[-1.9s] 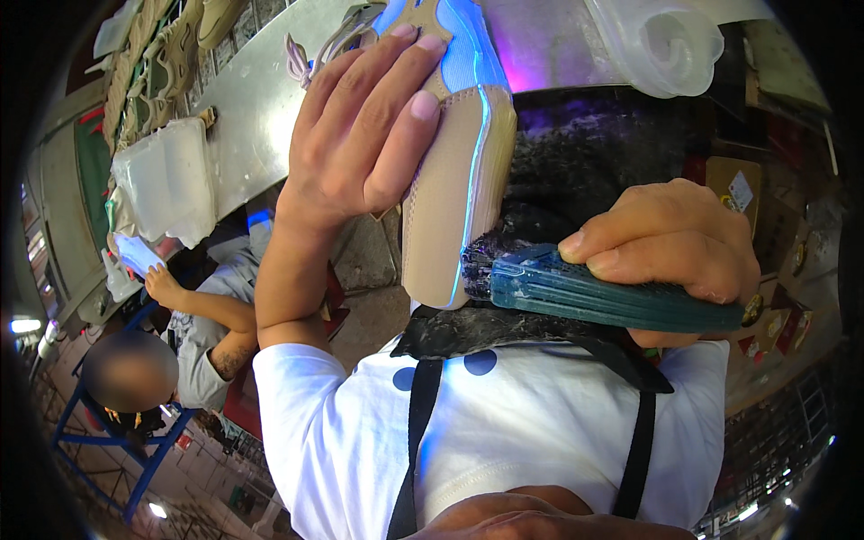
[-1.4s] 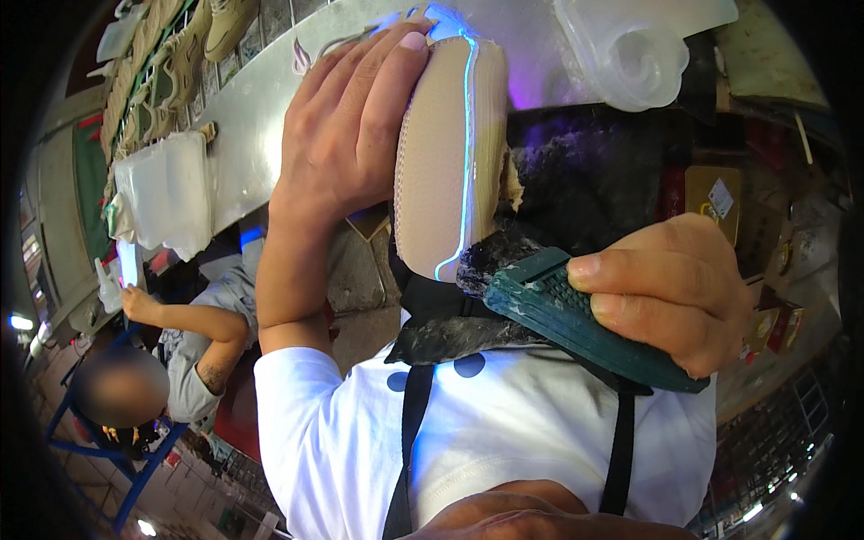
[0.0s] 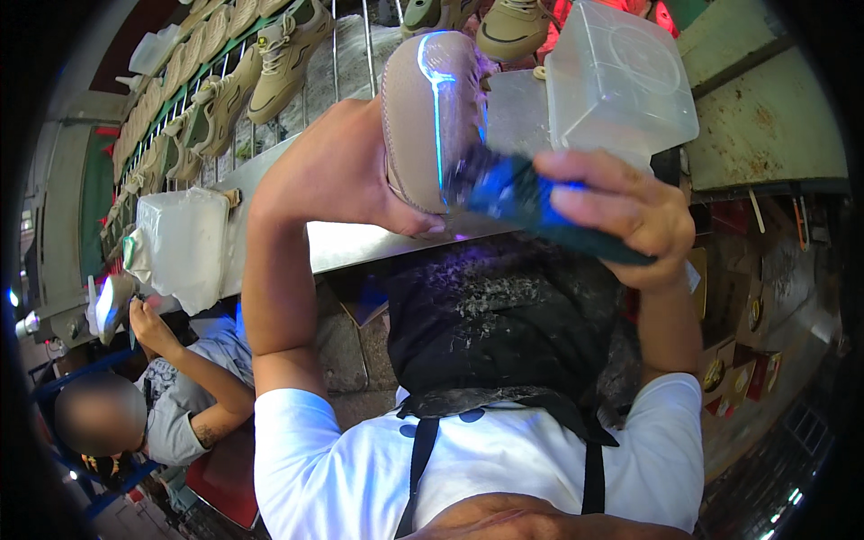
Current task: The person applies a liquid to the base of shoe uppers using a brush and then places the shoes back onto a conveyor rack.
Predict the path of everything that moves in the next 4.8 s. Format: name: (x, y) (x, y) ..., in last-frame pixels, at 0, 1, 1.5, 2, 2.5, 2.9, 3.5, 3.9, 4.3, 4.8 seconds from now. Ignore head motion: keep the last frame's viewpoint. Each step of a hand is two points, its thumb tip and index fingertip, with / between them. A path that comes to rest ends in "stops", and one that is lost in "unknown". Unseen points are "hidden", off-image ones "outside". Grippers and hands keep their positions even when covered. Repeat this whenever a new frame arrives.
dark teal brush: (547, 205) (570, 172) (540, 177) (524, 183) (534, 181) (547, 152) (579, 113) (674, 204) (643, 188) (636, 188)
tan shoe upper: (432, 121) (429, 143) (423, 154) (419, 161) (415, 162) (413, 152) (429, 134) (325, 179) (324, 193) (317, 206)
left hand: (425, 224)/(445, 121) (417, 206)/(454, 138) (418, 184)/(439, 98) (416, 183)/(441, 92) (411, 176)/(425, 68) (396, 177)/(406, 114) (419, 197)/(428, 117) (369, 263)/(363, 214) (368, 270)/(346, 216) (363, 276)/(337, 224)
right hand: (570, 220)/(557, 175) (589, 190)/(556, 160) (556, 196)/(532, 165) (538, 199)/(514, 173) (544, 198)/(529, 161) (563, 173)/(542, 141) (604, 142)/(582, 92) (676, 206)/(677, 183) (640, 192)/(642, 175) (624, 191)/(633, 171)

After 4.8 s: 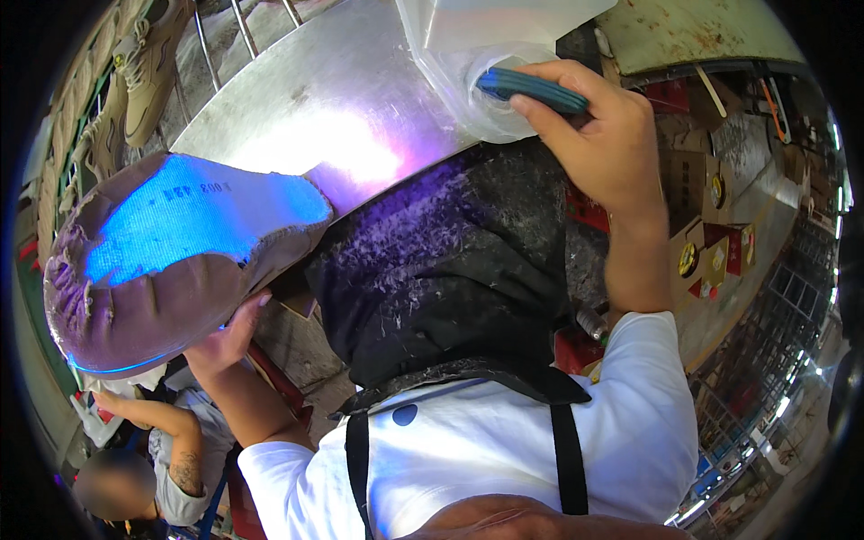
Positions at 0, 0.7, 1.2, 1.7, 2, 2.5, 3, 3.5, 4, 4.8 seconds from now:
dark teal brush: (532, 89) (520, 172) (513, 290) (478, 235) (468, 274) (438, 313) (448, 317) (502, 323) (564, 223) (523, 307)
tan shoe upper: (182, 254) (294, 225) (318, 241) (306, 257) (293, 257) (278, 270) (278, 272) (281, 247) (255, 221) (259, 310)
left hand: (257, 299)/(208, 262) (232, 282)/(207, 145) (257, 304)/(238, 141) (259, 326)/(232, 146) (253, 317)/(218, 149) (231, 298)/(195, 149) (217, 280)/(198, 150) (189, 238)/(200, 145) (161, 251)/(199, 192) (260, 360)/(339, 328)
right hand: (516, 97)/(523, 68) (575, 148)/(534, 137) (559, 302)/(503, 259) (511, 263)/(469, 204) (498, 294)/(457, 245) (454, 348)/(419, 291) (472, 346)/(436, 285) (513, 315)/(455, 246) (624, 236)/(547, 178) (658, 225)/(768, 390)

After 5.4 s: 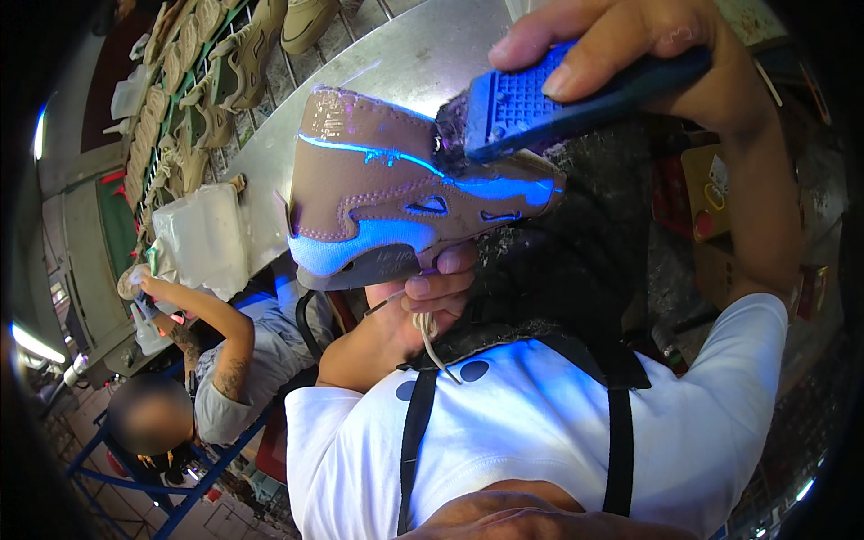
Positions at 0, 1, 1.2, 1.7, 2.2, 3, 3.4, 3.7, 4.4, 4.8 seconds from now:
dark teal brush: (567, 100) (536, 134) outside hidden hidden hidden hidden hidden outside outside
tan shoe upper: (405, 189) (338, 158) (251, 55) outside outside outside stops
left hand: (404, 209)/(470, 209) (338, 137)/(343, 98) (296, 103)/(272, 69) outside outside (399, 30)/(403, 38) (404, 42)/(408, 39) (408, 47)/(413, 47) (411, 50)/(416, 51) (413, 47)/(415, 55)
right hand: (643, 126)/(648, 108) (590, 127)/(561, 98) unknown

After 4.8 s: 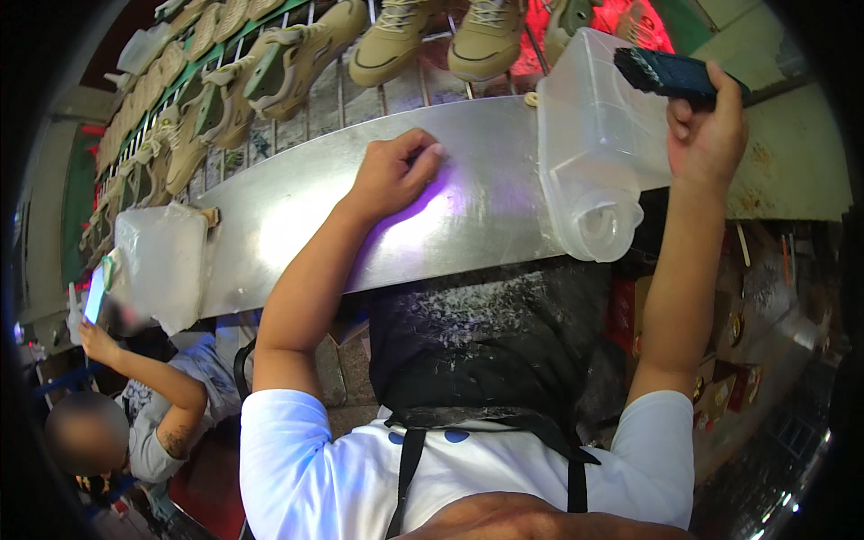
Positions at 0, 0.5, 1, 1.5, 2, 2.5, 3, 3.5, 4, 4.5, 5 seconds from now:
dark teal brush: (679, 77) (678, 78) (673, 76) (674, 74) (671, 75) (674, 77) (673, 81) (693, 74) (625, 230) (629, 237) (588, 302)
tan shoe upper: (304, 61) (304, 61) (319, 48) (331, 45) (346, 32) (352, 34) (352, 34) (352, 34) (352, 34) (352, 34) hidden
tan shoe upper: (234, 100) (234, 100) (234, 100) (234, 100) (234, 100) (238, 75) (282, 44) (221, 103) (358, 145) (317, 179) (370, 297)
left hand: (434, 149)/(431, 156) (342, 83)/(343, 79) (307, 52)/(274, 49) (332, 42)/(295, 43) (339, 30)/(311, 20) (305, 10)/(282, 7) (305, 60)/(283, 15) (249, 89)/(138, 59) (408, 261)/(287, 88) (353, 228)/(325, 154) (337, 320)/(335, 245)
right hand: (714, 65)/(701, 73) (713, 66)/(704, 79) (708, 62)/(698, 73) (706, 62)/(696, 74) (704, 59)/(696, 74) (707, 63)/(697, 75) (709, 67)/(688, 69) (730, 80)/(706, 71) (623, 234)/(632, 219) (632, 244)/(627, 224) (620, 294)/(597, 281)

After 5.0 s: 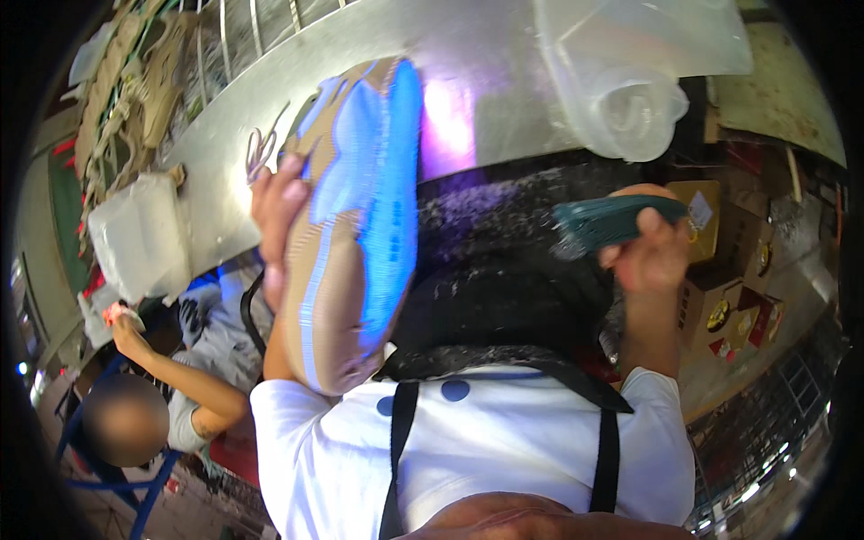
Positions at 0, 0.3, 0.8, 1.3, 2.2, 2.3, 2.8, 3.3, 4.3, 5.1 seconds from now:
dark teal brush: (614, 219) (464, 143) (488, 156) (486, 190) (493, 132) (495, 127) (492, 169) (503, 247) (523, 350) (538, 430)
tan shoe upper: (348, 223) (372, 221) (370, 223) (367, 226) (374, 217) (374, 217) (370, 217) (374, 219) (396, 228) (419, 218)
left hand: (298, 267)/(281, 179) (356, 294)/(330, 247) (368, 298)/(335, 281) (364, 323)/(340, 278) (401, 274)/(350, 308) (400, 266)/(346, 310) (386, 256)/(338, 308) (388, 269)/(358, 313) (396, 265)/(387, 284) (387, 197)/(371, 190)
right hand: (656, 213)/(626, 192) (500, 167)/(463, 137) (494, 179)/(487, 136) (497, 208)/(481, 168) (475, 144)/(482, 111) (477, 138)/(484, 105) (503, 188)/(487, 151) (507, 261)/(497, 229) (527, 362)/(530, 320) (532, 456)/(565, 411)

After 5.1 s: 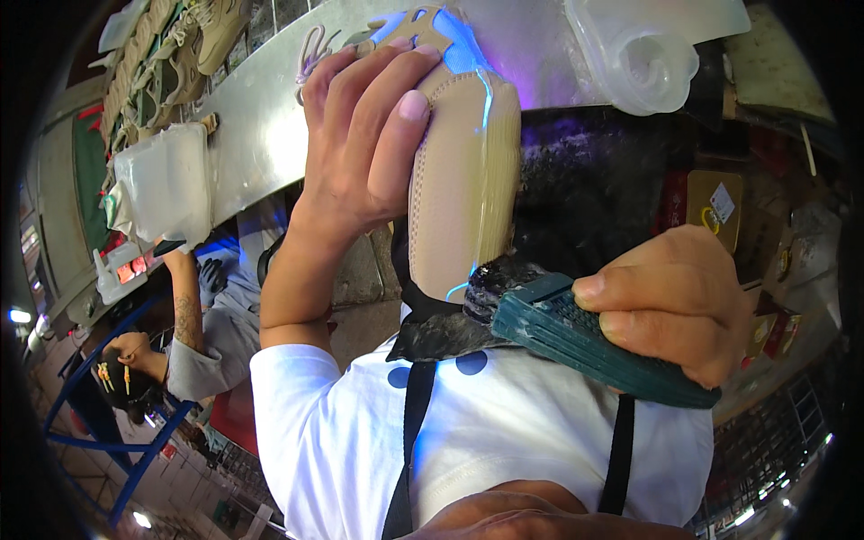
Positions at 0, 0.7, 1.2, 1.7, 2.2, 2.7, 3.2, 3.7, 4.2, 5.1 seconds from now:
dark teal brush: (587, 337) (772, 217) (827, 173) (675, 175) (707, 132) (627, 119) (555, 85) (535, 112) (569, 57) (689, 108)
tan shoe upper: (456, 155) (498, 60) (521, 35) (433, 15) (454, 4) (434, 31) (408, 46) (405, 47) (400, 44) (287, 67)
left hand: (431, 117)/(427, 81) (463, 91)/outside (469, 115)/outside (421, 147)/outside (427, 137)/(477, 26) (447, 92)/outside (457, 92)/outside (421, 55)/outside (431, 46)/outside (345, 148)/(288, 86)
right hand: (578, 375)/(617, 310) (765, 291)/(778, 176) unknown

